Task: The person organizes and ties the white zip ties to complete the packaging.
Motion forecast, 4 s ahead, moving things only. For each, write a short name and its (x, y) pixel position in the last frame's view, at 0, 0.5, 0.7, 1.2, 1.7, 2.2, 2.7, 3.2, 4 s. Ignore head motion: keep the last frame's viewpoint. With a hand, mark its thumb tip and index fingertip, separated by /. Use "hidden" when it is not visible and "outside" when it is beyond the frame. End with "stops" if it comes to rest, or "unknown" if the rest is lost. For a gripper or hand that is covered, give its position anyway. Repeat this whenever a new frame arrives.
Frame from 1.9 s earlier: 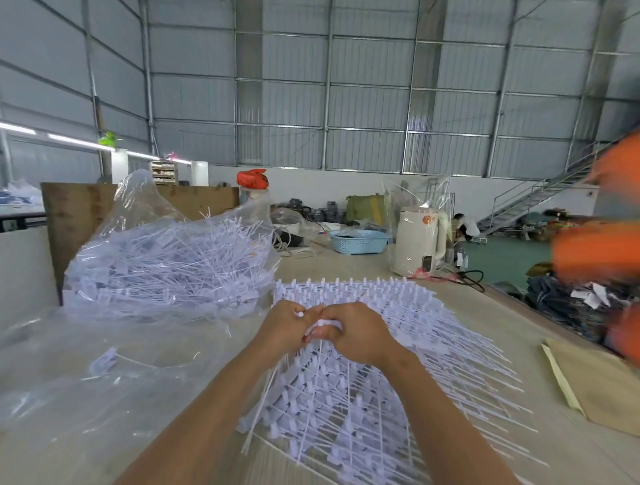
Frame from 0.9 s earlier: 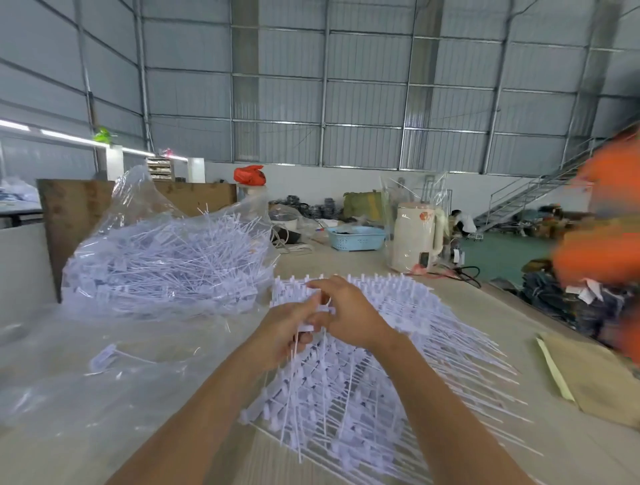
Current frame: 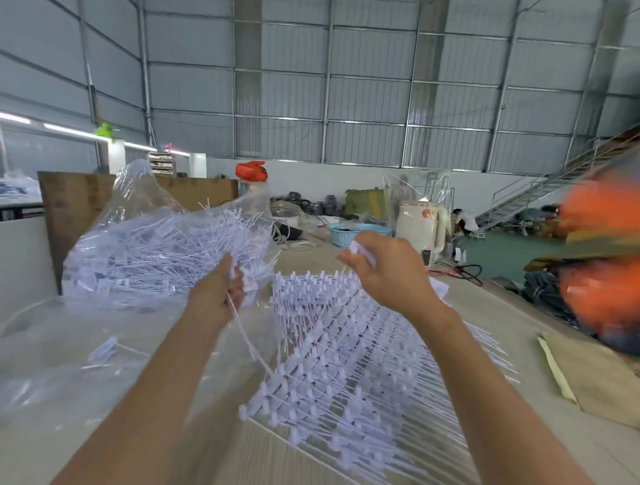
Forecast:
strip of white zip ties: (368, 260) (360, 286) (351, 286) (338, 285) (332, 261) (326, 320) (339, 297) (327, 295) (322, 301)
left hand: (231, 258)/(235, 268) (139, 313)/(109, 306) (206, 260)/(191, 252) (321, 276)/(328, 288) (268, 257)/(318, 286) (319, 296)/(311, 321) (279, 304)/(278, 320) (324, 275)/(325, 295) (297, 294)/(299, 310)
right hand: (337, 248)/(363, 264) (333, 287)/(353, 292) (334, 289)/(329, 275) (329, 286)/(342, 283) (341, 262)/(351, 273) (318, 319)/(329, 332) (316, 291)/(335, 299) (313, 306)/(306, 266) (328, 288)/(323, 294)

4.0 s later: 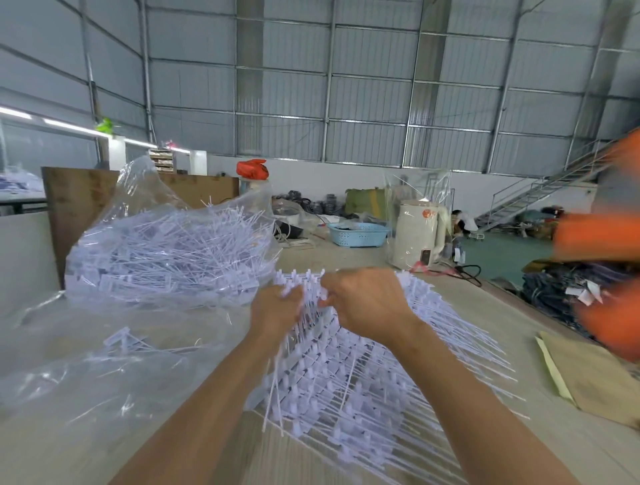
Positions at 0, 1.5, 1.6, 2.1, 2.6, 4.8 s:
strip of white zip ties: (324, 298) (321, 310) (333, 279) (365, 299) (328, 289) hidden
left hand: (299, 291)/(300, 307) (302, 293)/(298, 301) (261, 272)/(263, 281) (148, 296)/(98, 292) (352, 281)/(347, 290) (155, 303)/(127, 309)
right hand: (330, 285)/(325, 291) (323, 304)/(330, 312) (322, 278)/(340, 293) (341, 297)/(378, 309) (329, 303)/(322, 255) (301, 389)/(308, 366)

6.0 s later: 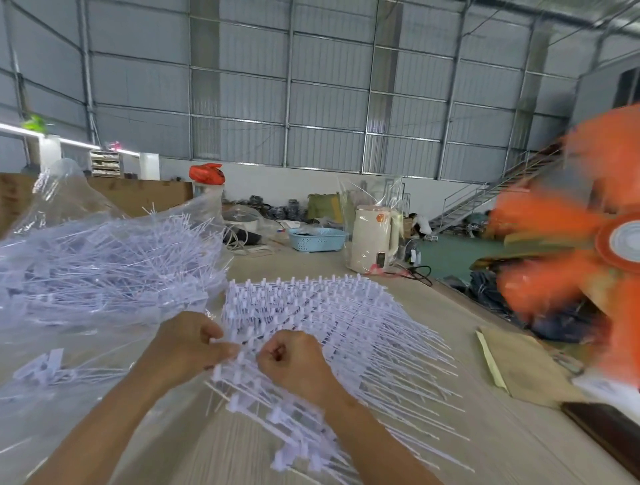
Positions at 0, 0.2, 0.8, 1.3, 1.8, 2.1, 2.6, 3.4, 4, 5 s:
strip of white zip ties: (255, 375) (250, 383) (269, 307) (282, 236) (367, 253) (330, 365) (336, 358) (343, 321) (371, 350) (369, 344)
left hand: (241, 346)/(216, 347) (228, 341)/(214, 339) (258, 296)/(257, 291) (262, 365)/(253, 377) (234, 307)/(251, 328) (243, 333)/(246, 350) (250, 319)/(252, 339) (222, 325)/(220, 340) (282, 303)/(274, 324) (291, 309)/(282, 323)
right hand: (266, 354)/(262, 359) (264, 362)/(263, 374) (280, 311)/(265, 302) (298, 241)/(291, 228) (287, 258)/(260, 247) (290, 364)/(272, 347) (245, 340)/(258, 352) (255, 298)/(279, 316) (273, 325)/(282, 300) (275, 319)/(279, 319)

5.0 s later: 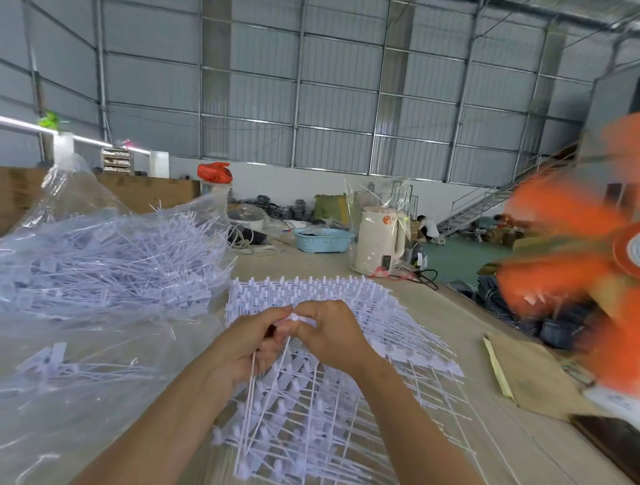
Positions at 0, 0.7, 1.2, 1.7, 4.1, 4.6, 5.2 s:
strip of white zip ties: (370, 348) (363, 322) (363, 323) (341, 323) (401, 323) (381, 302) (363, 304)
left hand: (292, 310)/(283, 324) (286, 303)/(293, 317) (290, 305)/(287, 326) (279, 299)/(283, 323) outside/(2, 225) (260, 264)/(254, 260) (296, 268)/(291, 293)
right hand: (275, 320)/(279, 320) (256, 318)/(266, 286) (275, 330)/(292, 300) (273, 324)/(283, 322) (287, 300)/(317, 306) (274, 293)/(283, 276) (284, 294)/(292, 294)

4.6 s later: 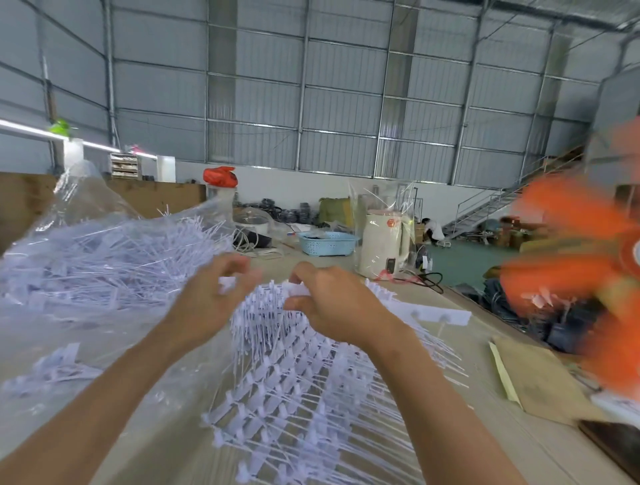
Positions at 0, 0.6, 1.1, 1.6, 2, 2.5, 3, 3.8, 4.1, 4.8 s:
strip of white zip ties: (385, 305) (368, 307) (376, 225) (326, 326) (331, 333) (303, 299) (316, 310) (346, 292) (327, 302) (305, 330)
left hand: (266, 268)/(260, 264) (301, 271)/(296, 296) (258, 308)/(260, 315) (301, 303)/(296, 326) (299, 304)/(283, 336) (286, 313)/(285, 317) (303, 301)/(302, 315) (87, 305)/(97, 299) (177, 294)/(159, 296) (298, 311)/(286, 335)
right hand: (280, 296)/(288, 279) (289, 297)/(297, 297) (311, 203)/(345, 222) (283, 330)/(293, 315) (281, 336)/(301, 330) (249, 310)/(284, 307) (294, 324)/(312, 308) (340, 297)/(354, 306) (326, 310)/(326, 311) (307, 331)/(299, 330)

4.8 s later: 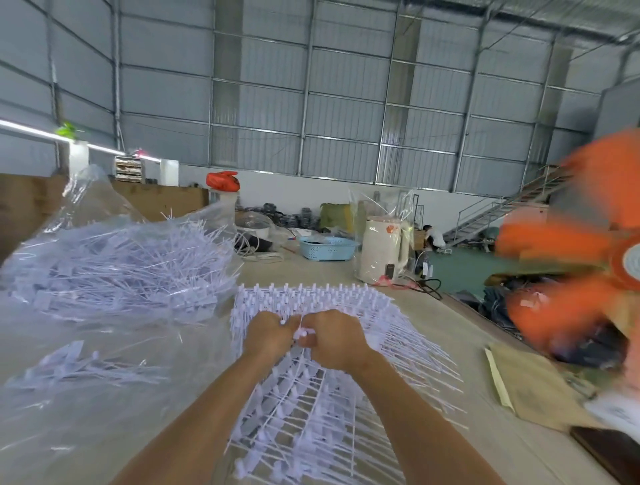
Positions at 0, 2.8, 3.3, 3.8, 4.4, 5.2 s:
short strip of white zip ties: hidden (329, 329) (312, 333) (344, 306) (331, 318) (310, 327)
left hand: (296, 313)/(284, 336) (169, 283)/(164, 273) (311, 316)/(295, 336) (257, 321)/(251, 336) (326, 315)/(332, 334) (106, 296)/(98, 292)
right hand: (304, 333)/(297, 332) (314, 323)/(318, 336) (309, 335)/(313, 348) (334, 300)/(336, 316) (322, 316)/(313, 296) (295, 329)/(295, 320)

